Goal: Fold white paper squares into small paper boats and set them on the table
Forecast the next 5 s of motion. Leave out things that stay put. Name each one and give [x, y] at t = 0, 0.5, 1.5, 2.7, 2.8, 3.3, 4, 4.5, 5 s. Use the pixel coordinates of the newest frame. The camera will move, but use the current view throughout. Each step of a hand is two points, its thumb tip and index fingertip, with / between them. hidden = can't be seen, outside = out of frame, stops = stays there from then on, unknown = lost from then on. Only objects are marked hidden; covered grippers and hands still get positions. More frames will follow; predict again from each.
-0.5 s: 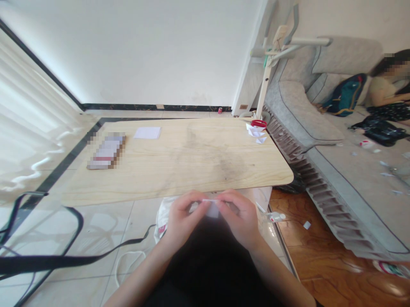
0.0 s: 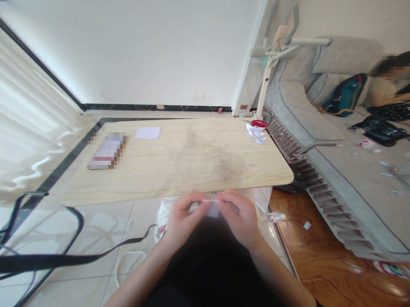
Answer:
left hand: [208, 202]/[209, 205] [206, 201]/[208, 205] [205, 198]/[206, 202] [207, 199]/[207, 204] [207, 200]/[209, 202] [207, 199]/[208, 203] [213, 203]/[215, 208] [211, 198]/[211, 206] [214, 203]/[210, 221]
right hand: [218, 201]/[213, 203] [218, 201]/[214, 204] [220, 199]/[215, 201] [219, 201]/[215, 202] [220, 200]/[215, 202] [217, 199]/[214, 200] [218, 197]/[218, 201] [220, 191]/[220, 204] [222, 191]/[223, 204]

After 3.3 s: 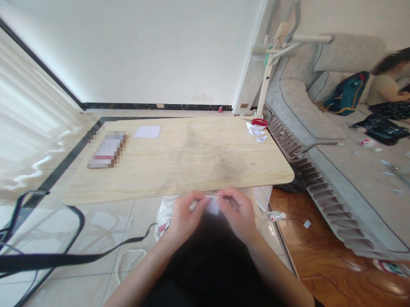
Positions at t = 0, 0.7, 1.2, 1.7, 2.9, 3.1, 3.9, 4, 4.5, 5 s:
left hand: [208, 198]/[209, 202] [214, 202]/[216, 207] [212, 198]/[212, 205] [215, 203]/[210, 220] [205, 195]/[205, 212] [206, 196]/[206, 211] [209, 195]/[209, 201] [209, 195]/[209, 201] [203, 193]/[204, 198] [204, 193]/[207, 199]
right hand: [218, 198]/[215, 199] [219, 196]/[219, 200] [220, 191]/[220, 203] [222, 191]/[223, 204] [212, 199]/[213, 212] [214, 197]/[218, 211] [216, 197]/[217, 207] [215, 197]/[216, 206] [207, 202]/[209, 214] [211, 197]/[213, 200]

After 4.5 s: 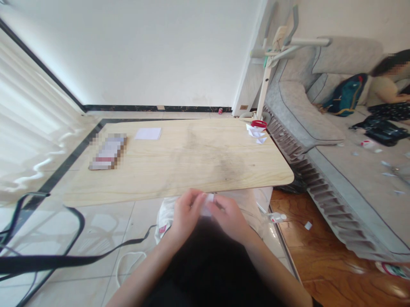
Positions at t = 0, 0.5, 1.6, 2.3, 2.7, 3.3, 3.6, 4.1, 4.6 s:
left hand: [203, 194]/[204, 199] [204, 194]/[207, 200] [207, 194]/[210, 200] [208, 196]/[213, 201] [206, 199]/[210, 202] [204, 201]/[210, 210] [204, 202]/[209, 213] [205, 202]/[208, 215] [205, 204]/[206, 217]
right hand: [207, 203]/[210, 215] [211, 198]/[213, 201] [217, 195]/[217, 196] [214, 196]/[215, 195] [214, 198]/[213, 198] [213, 199]/[211, 200] stops

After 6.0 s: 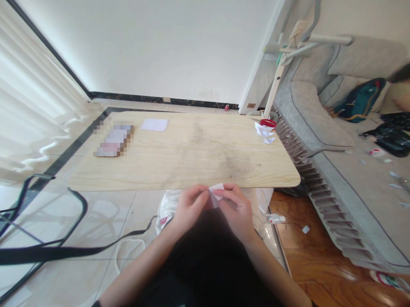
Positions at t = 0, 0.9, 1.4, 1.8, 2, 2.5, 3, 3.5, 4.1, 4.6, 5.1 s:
left hand: [209, 192]/[213, 203] [217, 198]/[219, 186] [222, 198]/[222, 198] [221, 200]/[221, 199] [222, 201]/[222, 199] [222, 202]/[222, 199] [222, 200]/[223, 201] [221, 197]/[224, 200] [218, 195]/[221, 199] [217, 195]/[220, 204] [217, 195]/[219, 206]
right hand: [220, 199]/[213, 192] [219, 193]/[218, 191] [222, 192]/[220, 193] [221, 193]/[220, 194] [221, 193]/[221, 195] [221, 193]/[220, 195] [221, 193]/[219, 195] [222, 193]/[220, 195] [222, 195]/[221, 197] [221, 195]/[221, 199] [223, 195]/[223, 204]

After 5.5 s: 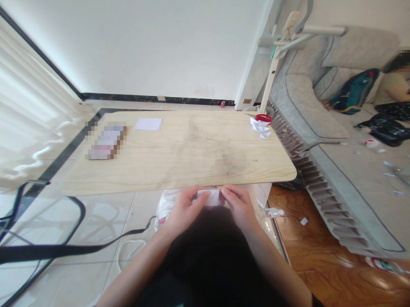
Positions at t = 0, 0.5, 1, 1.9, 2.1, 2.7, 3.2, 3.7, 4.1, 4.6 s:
folded white paper: [210, 198] [213, 202] [214, 203] [212, 198] [213, 200] [215, 200] [215, 202] [217, 201] [219, 199] [215, 198]
left hand: [209, 191]/[211, 201] [212, 196]/[214, 206] [219, 198]/[217, 204] [216, 197]/[214, 204] [216, 198]/[213, 208] [219, 200]/[218, 211] [217, 204]/[212, 218] [218, 207]/[207, 225] [215, 210]/[213, 219] [217, 203]/[215, 217]
right hand: [222, 189]/[218, 196] [217, 196]/[222, 207] [219, 196]/[223, 209] [220, 194]/[220, 203] [217, 196]/[219, 206] [221, 195]/[225, 207] [221, 196]/[226, 209] [222, 195]/[228, 207] [225, 193]/[229, 205] [216, 202]/[217, 209]

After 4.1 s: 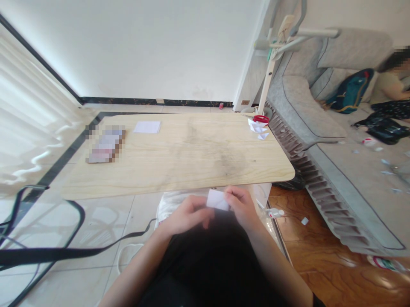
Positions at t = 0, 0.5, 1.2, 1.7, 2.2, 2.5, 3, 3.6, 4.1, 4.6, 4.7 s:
folded white paper: [218, 200] [214, 200] [214, 200] [213, 203] [210, 200] [211, 199] stops
left hand: [214, 211]/[212, 220] [216, 204]/[214, 218] [215, 201]/[214, 218] [210, 197]/[211, 212] [205, 192]/[205, 209] [205, 190]/[206, 211] [209, 194]/[207, 218] [214, 195]/[212, 210] [205, 191]/[209, 185] [212, 201]/[214, 193] [213, 202]/[214, 193]
right hand: [223, 194]/[228, 206] [215, 203]/[215, 210] [216, 200]/[214, 212] [216, 199]/[221, 212] [214, 195]/[219, 209] [216, 193]/[221, 207] [220, 194]/[224, 211] [218, 195]/[222, 210] [219, 193]/[222, 207] stops

